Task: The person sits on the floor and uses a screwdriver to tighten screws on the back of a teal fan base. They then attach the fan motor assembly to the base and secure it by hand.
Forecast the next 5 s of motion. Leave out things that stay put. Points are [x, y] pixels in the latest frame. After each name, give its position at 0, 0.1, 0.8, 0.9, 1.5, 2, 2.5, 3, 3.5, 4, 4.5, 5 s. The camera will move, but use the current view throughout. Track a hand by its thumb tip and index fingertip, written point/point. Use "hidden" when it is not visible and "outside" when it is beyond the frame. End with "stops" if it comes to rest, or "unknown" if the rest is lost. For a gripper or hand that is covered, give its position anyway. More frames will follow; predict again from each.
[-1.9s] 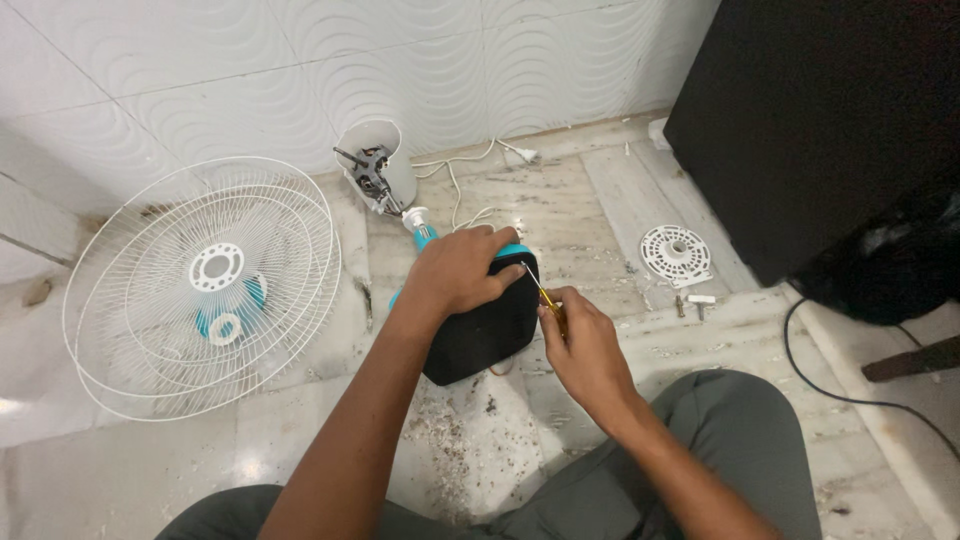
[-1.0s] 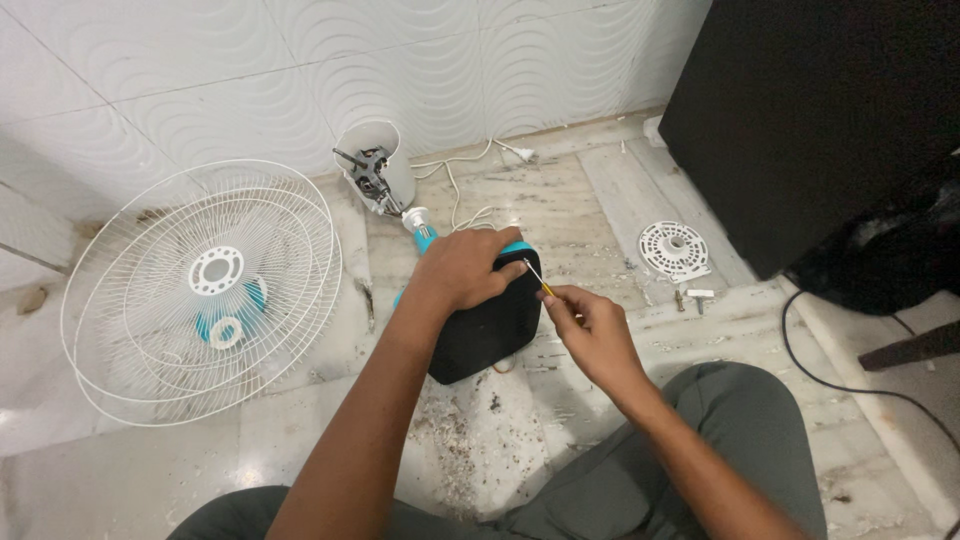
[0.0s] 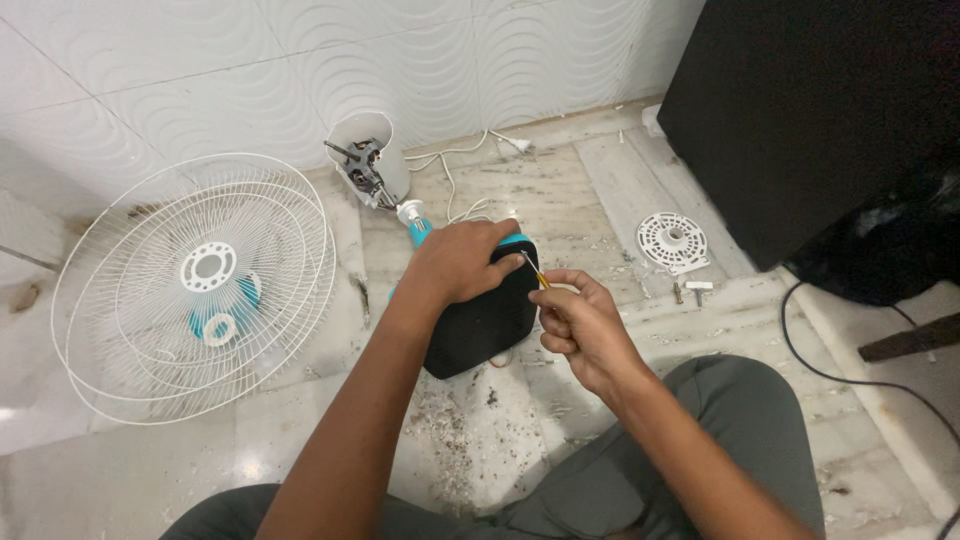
right hand: [537, 291]/[546, 279] [539, 293]/[543, 281] [547, 274]/[538, 288] [549, 275]/[533, 290] [556, 276]/[547, 285] [544, 284]/[553, 274] [552, 278]/[541, 287] [538, 293]/[546, 296] [547, 273]/[532, 295] [553, 271]/[532, 280] [539, 298]/[543, 291] [541, 278]/[550, 282]

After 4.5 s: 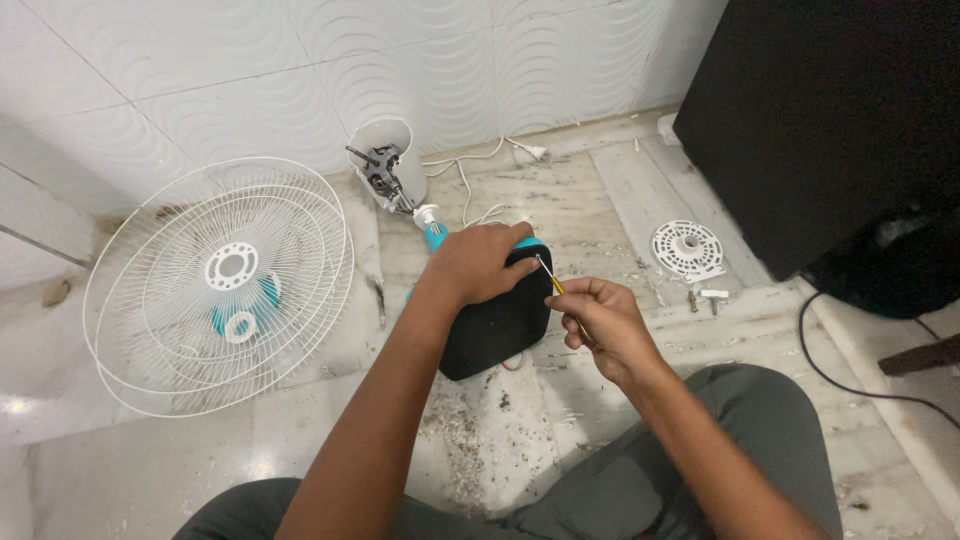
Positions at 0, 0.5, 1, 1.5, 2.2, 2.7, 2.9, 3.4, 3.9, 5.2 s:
right hand: [554, 302]/[557, 296] [557, 282]/[565, 286] [567, 282]/[556, 291] [555, 295]/[564, 280] [559, 279]/[541, 295] [567, 277]/[563, 294] [555, 304]/[562, 287] [553, 292]/[558, 279] [566, 278]/[543, 289] [553, 285]/[556, 273]

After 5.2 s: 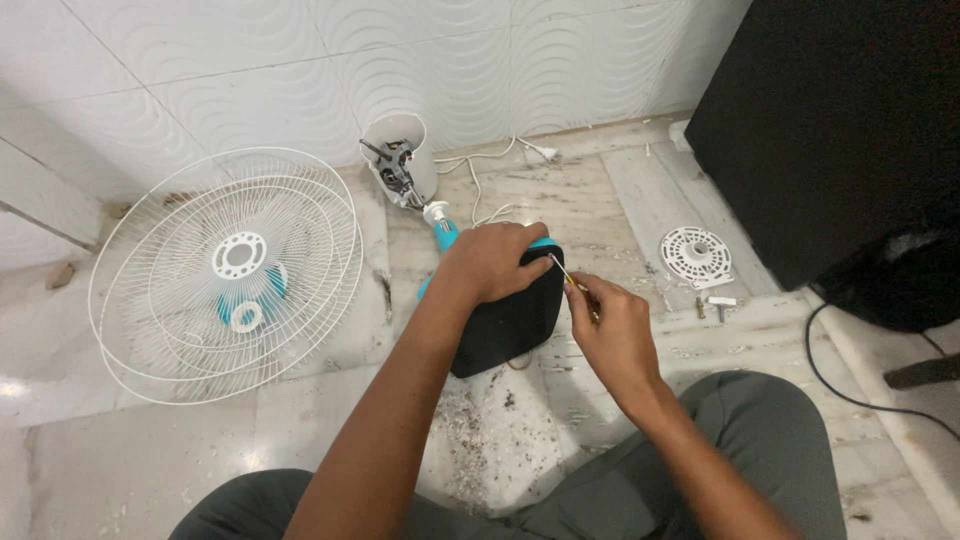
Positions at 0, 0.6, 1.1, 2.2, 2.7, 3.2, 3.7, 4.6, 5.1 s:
yellow-handled screwdriver: [576, 285] [571, 283] [565, 294] [565, 274] [565, 277] [566, 278] [600, 321] [599, 346] [661, 279]
right hand: [569, 285]/[571, 274] [567, 288]/[569, 278] [558, 293]/[562, 281] [556, 272]/[568, 293] [568, 270]/[562, 286] [571, 272]/[568, 280] [582, 323]/[603, 335] [585, 358]/[597, 348] [657, 287]/[660, 283]

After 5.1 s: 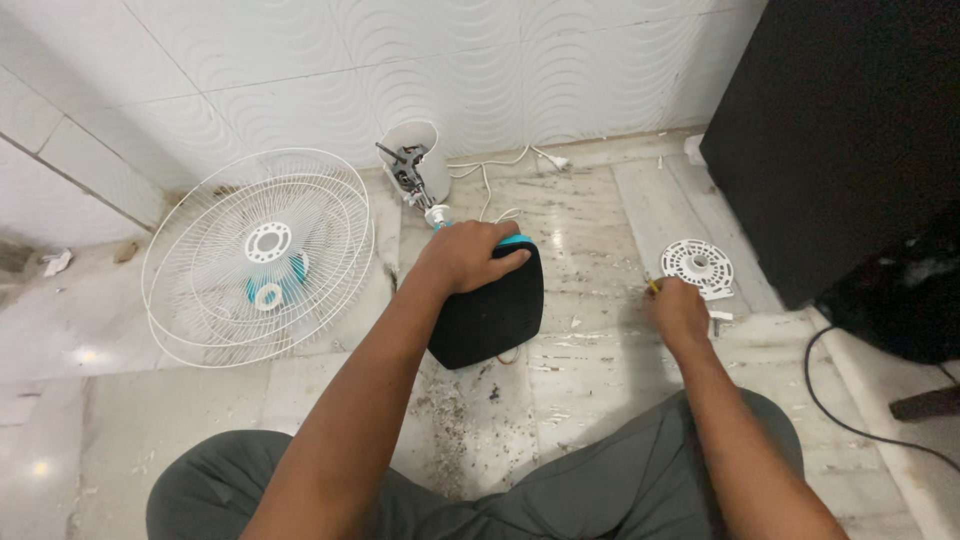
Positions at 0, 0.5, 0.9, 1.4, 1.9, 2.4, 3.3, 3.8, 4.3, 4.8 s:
yellow-handled screwdriver: [654, 287] [663, 276] [660, 270] [660, 277] [659, 278] [639, 285] [555, 309] [557, 307] [541, 315] [492, 326]
teal fan base with black bottom and motor: [483, 297] [482, 295] [482, 294] [480, 296] [483, 295] [483, 294] [484, 294] [488, 286] [477, 284] [474, 280]
small silver screw: hidden hidden hidden hidden hidden [607, 285] [518, 288] [524, 285] [507, 293] [445, 303]
left hand: [524, 258]/[515, 238] [516, 287]/[495, 243] [516, 288]/[493, 244] [517, 289]/[499, 236] [516, 286]/[506, 197] [519, 283]/[513, 206] [520, 278]/[501, 213] [516, 269]/[476, 210] [461, 284]/[452, 265] [467, 280]/[450, 254]
right hand: [649, 294]/[653, 290] [654, 287]/[661, 283] [650, 286]/[661, 287] [646, 290]/[654, 288] [640, 289]/[648, 286] [611, 288]/[621, 286] [524, 295]/[526, 287] [527, 294]/[528, 286] [512, 301]/[514, 294] [458, 312]/[458, 300]

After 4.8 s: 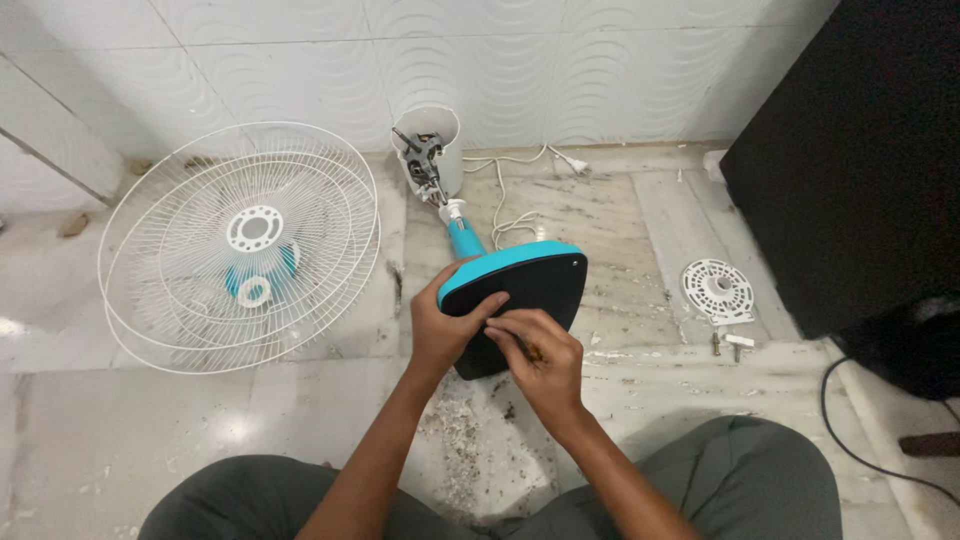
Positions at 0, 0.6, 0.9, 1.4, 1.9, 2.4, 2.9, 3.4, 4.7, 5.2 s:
yellow-handled screwdriver: [531, 351] [507, 334] [502, 332] [506, 319] [506, 314] [535, 347] [513, 340] [502, 339] [494, 338] [495, 334]
small silver screw: [486, 326] [458, 303] [452, 304] [453, 300] [455, 297] [457, 294] [468, 291] stops
left hand: [503, 296]/[482, 264] [482, 307]/[480, 253] [489, 300]/[482, 266] [485, 298]/[483, 258] [485, 292]/[455, 236] [472, 302]/[445, 259] [468, 293]/[461, 283] stops
right hand: [493, 333]/[495, 320] [470, 306]/[471, 295] [467, 307]/[466, 296] [465, 300]/[471, 295] [473, 294]/[475, 295] [498, 330]/[522, 322] [505, 351]/[507, 320] [493, 346]/[498, 323] [503, 320]/[500, 341] [482, 333]/[492, 324]

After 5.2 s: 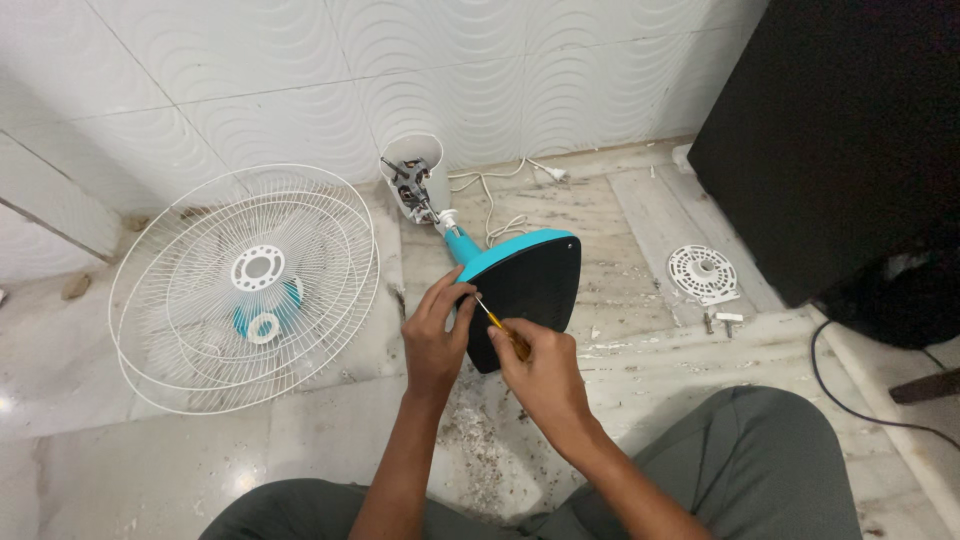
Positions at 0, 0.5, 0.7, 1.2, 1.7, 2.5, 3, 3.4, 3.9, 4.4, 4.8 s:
yellow-handled screwdriver: [506, 332] [502, 332] [501, 326] [494, 322] [502, 330] [491, 319] [496, 324] [486, 317] [493, 323] [488, 319] [489, 316]
left hand: [472, 297]/[468, 285] [471, 298]/[467, 286] [471, 297]/[469, 287] [477, 296]/[458, 268] [477, 296]/[462, 270] [477, 297]/[459, 267] stops
right hand: [493, 332]/[501, 324] [508, 317]/[482, 333] [488, 337]/[502, 331] [492, 327]/[491, 333] [509, 318]/[490, 332] [489, 322]/[495, 333] [503, 314]/[483, 329] [484, 329]/[496, 327] [498, 316]/[488, 319] [483, 333]/[492, 322] [481, 317]/[486, 321]

